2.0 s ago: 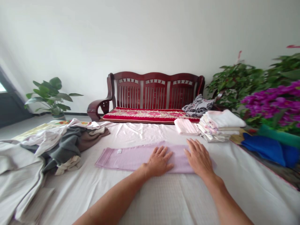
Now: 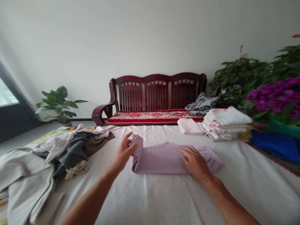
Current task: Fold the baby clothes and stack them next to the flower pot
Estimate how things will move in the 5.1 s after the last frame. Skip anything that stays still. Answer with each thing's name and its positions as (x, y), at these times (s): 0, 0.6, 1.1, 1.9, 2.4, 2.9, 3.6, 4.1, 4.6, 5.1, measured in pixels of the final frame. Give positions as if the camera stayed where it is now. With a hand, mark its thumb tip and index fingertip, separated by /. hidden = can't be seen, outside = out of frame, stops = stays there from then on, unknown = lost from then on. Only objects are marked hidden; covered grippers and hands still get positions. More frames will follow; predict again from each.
lilac baby pants: (169, 159) (175, 159) (177, 159) (179, 157) (182, 159) (182, 160) (166, 149) (151, 157) stops
left hand: (139, 142)/(133, 134) (148, 156)/(148, 148) (147, 157)/(146, 147) (160, 173)/(166, 159) (161, 175)/(168, 166) (155, 154)/(152, 151) (144, 139)/(141, 136) (133, 154)/(134, 147) (136, 156)/(138, 149) (141, 162)/(143, 154)
right hand: (183, 155)/(177, 151) (170, 155)/(169, 160) (162, 153)/(164, 155) (196, 144)/(196, 136) (207, 155)/(206, 147) (208, 157)/(215, 159) (192, 148)/(197, 140) (176, 150)/(176, 152) (169, 150)/(171, 151) (172, 150)/(174, 150)

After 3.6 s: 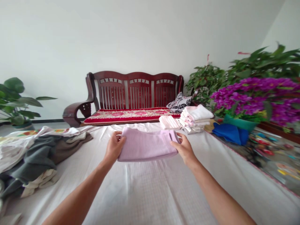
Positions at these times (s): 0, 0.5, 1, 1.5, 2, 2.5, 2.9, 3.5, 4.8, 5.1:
lilac baby pants: (148, 145) (133, 154) (133, 155) (134, 154) (134, 154) (134, 154) (133, 155) (128, 155) (136, 151) (136, 152)
left hand: (126, 137)/(123, 134) (114, 153)/(116, 146) (118, 155)/(120, 147) (123, 160)/(125, 153) (121, 159)/(122, 158) (123, 163)/(126, 151) (124, 157)/(123, 146) (110, 150)/(107, 144) (118, 147)/(116, 147) (116, 149)/(115, 149)
right hand: (170, 141)/(174, 134) (157, 145)/(157, 146) (151, 145)/(153, 146) (153, 145)/(156, 145) (154, 146)/(156, 146) (147, 149)/(147, 141) (144, 156)/(145, 146) (141, 152)/(141, 144) (128, 175)/(127, 161) (129, 178)/(127, 162)

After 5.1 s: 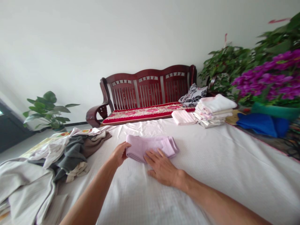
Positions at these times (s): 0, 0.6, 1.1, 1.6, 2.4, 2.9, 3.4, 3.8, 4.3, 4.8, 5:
lilac baby pants: (151, 148) (160, 147) (159, 146) (161, 143) (159, 146) (161, 139) (162, 147) (164, 149) (162, 151) stops
left hand: (133, 144)/(131, 145) (158, 140)/(154, 134) (153, 140)/(155, 135) (165, 148)/(163, 139) (152, 140)/(148, 138) (158, 138)/(154, 133) (160, 158)/(169, 151) (159, 152)/(161, 143) (159, 155)/(154, 143) (152, 146)/(147, 138) (155, 144)/(149, 136)
right hand: (147, 171)/(143, 157) (158, 139)/(153, 140) (164, 143)/(160, 136) (171, 140)/(167, 134) (168, 145)/(170, 136) (169, 143)/(172, 132) (171, 140)/(167, 139) (169, 142)/(167, 132) (166, 150)/(165, 140) (169, 147)/(171, 137) (168, 147)/(171, 135)

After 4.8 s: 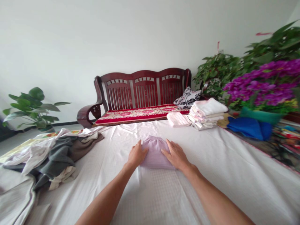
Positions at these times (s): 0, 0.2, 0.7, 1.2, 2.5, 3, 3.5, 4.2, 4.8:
lilac baby pants: (155, 153) (155, 152) (162, 153) (162, 152) (147, 146) (146, 148) (147, 151) (164, 129) (175, 115)
left hand: (146, 148)/(141, 140) (150, 146)/(143, 138) (152, 151)/(147, 129) (157, 157)/(152, 133) (142, 151)/(141, 143) (154, 167)/(161, 157) (139, 148)/(133, 141) (144, 146)/(137, 139) (144, 151)/(142, 142)
right hand: (163, 149)/(166, 140) (162, 150)/(165, 138) (165, 143)/(164, 137) (163, 153)/(162, 144) (161, 143)/(156, 147) (159, 144)/(161, 138) (156, 151)/(160, 138) unknown

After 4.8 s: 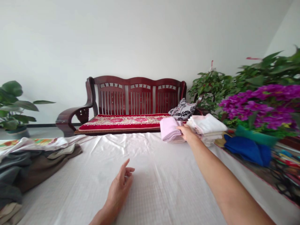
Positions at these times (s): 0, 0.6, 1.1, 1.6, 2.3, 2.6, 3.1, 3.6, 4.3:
left hand: (131, 176)/(129, 161) (132, 175)/(131, 162) (132, 174)/(132, 162) (132, 175)/(132, 162) (133, 175)/(133, 163) (133, 176)/(134, 164) (133, 176)/(135, 165) (133, 177)/(136, 167) (134, 177)/(138, 171)

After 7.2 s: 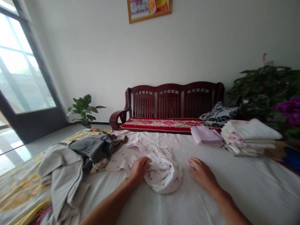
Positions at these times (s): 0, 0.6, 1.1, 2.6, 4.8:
white patterned baby garment: (152, 162) (155, 164) (156, 165) (156, 161) (187, 169)
left hand: (149, 161)/(152, 164) (149, 165)/(153, 166) (150, 165)/(153, 166) (151, 170)/(153, 169) (136, 162)/(141, 158)
right hand: (190, 165)/(187, 160) (191, 163)/(187, 159) (191, 163)/(187, 159) (194, 163)/(189, 160) (221, 156)/(223, 162)

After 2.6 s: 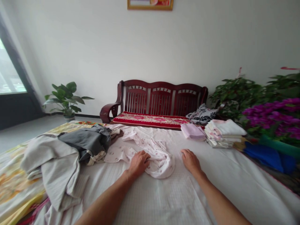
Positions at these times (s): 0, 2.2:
white patterned baby garment: (148, 154) (178, 155)
left hand: (148, 161)/(150, 159) (134, 154)/(138, 150)
right hand: (184, 154)/(180, 152) (205, 148)/(205, 153)

